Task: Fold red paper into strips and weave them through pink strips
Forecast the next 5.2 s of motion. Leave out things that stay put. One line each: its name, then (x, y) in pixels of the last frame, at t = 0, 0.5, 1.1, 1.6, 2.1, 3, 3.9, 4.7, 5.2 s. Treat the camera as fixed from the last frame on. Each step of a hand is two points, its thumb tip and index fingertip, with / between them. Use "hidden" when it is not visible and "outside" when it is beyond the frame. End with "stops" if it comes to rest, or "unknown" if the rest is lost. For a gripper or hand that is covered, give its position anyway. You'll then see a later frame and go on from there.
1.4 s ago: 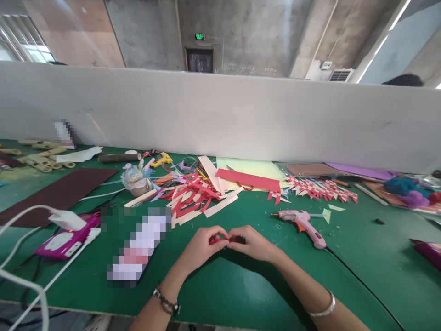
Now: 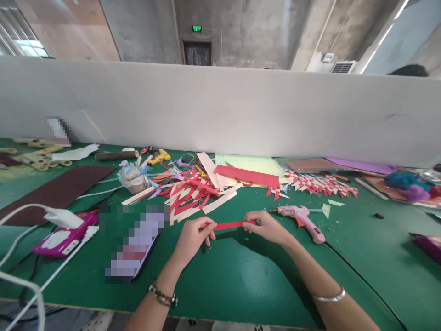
short folded red paper strip: (230, 225) (225, 236) (248, 260) (252, 237) (250, 235) (232, 230) (235, 232) (236, 229) (236, 228)
left hand: (217, 223)/(216, 231) (224, 231)/(223, 242) (173, 218)/(176, 212) (248, 254)/(241, 240) (232, 230)/(231, 234) (235, 232)/(236, 228) (234, 228)/(230, 231) (236, 226)/(236, 230) (234, 225)/(236, 230)
right hand: (243, 223)/(249, 234) (224, 239)/(221, 243) (228, 231)/(228, 242) (242, 217)/(239, 225) (267, 269)/(256, 261) (235, 234)/(240, 244) (236, 236)/(236, 239) (237, 232)/(235, 236) (238, 230)/(234, 235)

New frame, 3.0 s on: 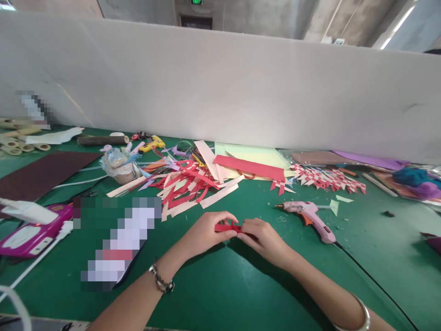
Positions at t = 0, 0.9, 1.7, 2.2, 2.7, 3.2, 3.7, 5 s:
short folded red paper strip: (233, 228) (237, 231) (238, 227) (238, 226) (237, 220) (237, 217) (237, 204) (236, 210)
left hand: (237, 232)/(238, 226) (236, 227)/(231, 230) (238, 225)/(238, 229) (236, 223)/(238, 229) (230, 215)/(231, 219) (227, 209)/(227, 216) (215, 197)/(214, 203) (225, 207)/(225, 215)
right hand: (236, 234)/(242, 243) (237, 235)/(237, 238) (238, 231)/(237, 235) (241, 229)/(235, 235) (245, 226)/(243, 237) (245, 224)/(244, 234) (261, 209)/(259, 211) (265, 211)/(261, 199)

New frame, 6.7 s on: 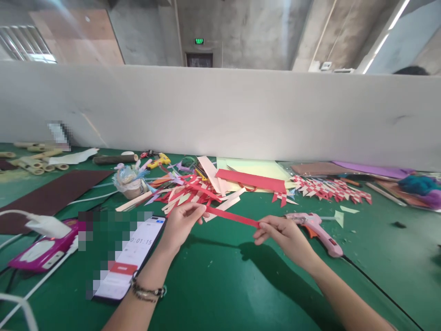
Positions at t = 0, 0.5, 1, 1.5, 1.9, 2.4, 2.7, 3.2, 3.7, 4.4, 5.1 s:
short folded red paper strip: (232, 217) (220, 259) (232, 273) (220, 255) (222, 217) stops
long red paper strip: hidden hidden hidden hidden hidden hidden (208, 199) (211, 181) (219, 279) (227, 280) (229, 277)
left hand: (207, 206)/(207, 215) (188, 242)/(182, 218) (216, 281)/(207, 309) (196, 266)/(184, 285) (190, 261)/(192, 275) (198, 267)/(200, 282) (199, 268)/(201, 283) (203, 276)/(201, 295) (215, 287)/(221, 273) (203, 279)/(205, 281) (215, 299)/(216, 286)
right hand: (258, 222)/(257, 231) (248, 254)/(249, 267) (246, 269)/(255, 284) (241, 242)/(245, 255) (219, 199)/(220, 192) (207, 195)/(209, 188) (210, 191)/(212, 185) (231, 183)/(227, 184) (266, 268)/(262, 270) (234, 283)/(233, 288) (232, 282)/(230, 284)

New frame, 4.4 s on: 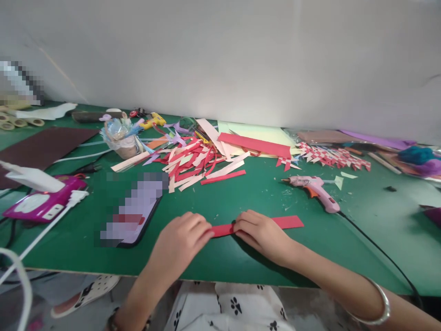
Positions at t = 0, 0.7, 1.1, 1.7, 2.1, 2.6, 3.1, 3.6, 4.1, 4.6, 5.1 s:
long red paper strip: (231, 228) (231, 227) (229, 226) (230, 225) (231, 224) (231, 224) (237, 225) stops
left hand: (208, 227)/(209, 230) (219, 243)/(219, 233) (215, 232)/(211, 235) (208, 222)/(201, 232) (207, 221)/(198, 233) (191, 225)/(190, 233) (194, 231)/(197, 235) (195, 232)/(186, 244) (195, 232)/(198, 235) (196, 235)/(192, 245) (193, 229)/(185, 243)
right hand: (237, 230)/(235, 235) (234, 230)/(232, 232) (230, 224)/(233, 227) (233, 222)/(239, 226) (233, 220)/(241, 225) (235, 220)/(240, 226) (219, 229)/(220, 234) (218, 231)/(225, 233) (216, 230)/(223, 231) (214, 232)/(219, 235) (215, 228)/(225, 230)

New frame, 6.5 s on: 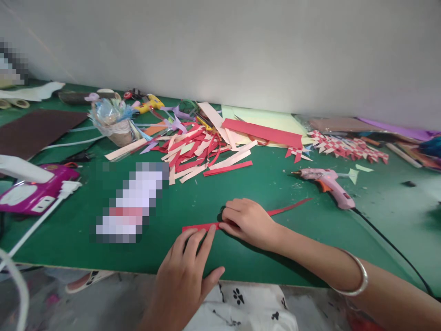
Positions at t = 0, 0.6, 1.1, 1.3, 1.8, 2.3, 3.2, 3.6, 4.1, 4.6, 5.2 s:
long red paper strip: (247, 219) (245, 220) (244, 220) (245, 219) (233, 225) (230, 226) stops
left hand: (221, 263)/(217, 229) (222, 263)/(216, 228) (224, 267)/(221, 228) (228, 269)/(221, 228) (241, 278)/(239, 230) (248, 283)/(236, 228) (249, 278)/(240, 227) (248, 277)/(241, 227) (248, 274)/(241, 227) (247, 274)/(242, 227) (251, 272)/(239, 227)
right hand: (219, 224)/(227, 225) (248, 217)/(255, 219) (255, 214)/(263, 217) (262, 216)/(265, 217) (249, 223)/(251, 227) (259, 222)/(259, 223) (257, 217)/(264, 223) (267, 218)/(273, 221) (272, 215)/(281, 221) (278, 212)/(287, 219) (311, 208)/(304, 206)

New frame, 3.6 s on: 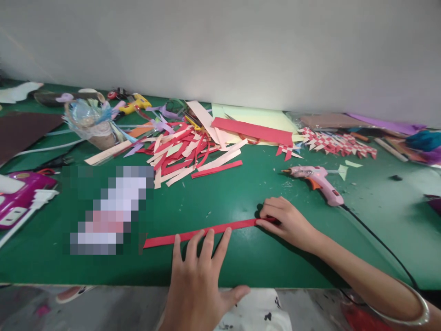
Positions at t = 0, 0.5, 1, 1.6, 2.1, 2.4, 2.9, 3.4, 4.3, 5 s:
left hand: (237, 282)/(230, 231) (238, 279)/(230, 231) (236, 279)/(230, 230) (240, 277)/(228, 231) (241, 279)/(225, 236) (218, 288)/(205, 237) (172, 291)/(164, 247) (168, 292)/(166, 248) (141, 228)/(135, 189) (236, 266)/(228, 227)
right hand: (256, 220)/(263, 223) (262, 217)/(271, 222) (268, 213)/(277, 220) (301, 208)/(294, 206) (227, 286)/(221, 229) (229, 281)/(222, 228) (231, 281)/(223, 230) (160, 310)/(165, 243) (259, 258)/(261, 224) (254, 251)/(251, 216)

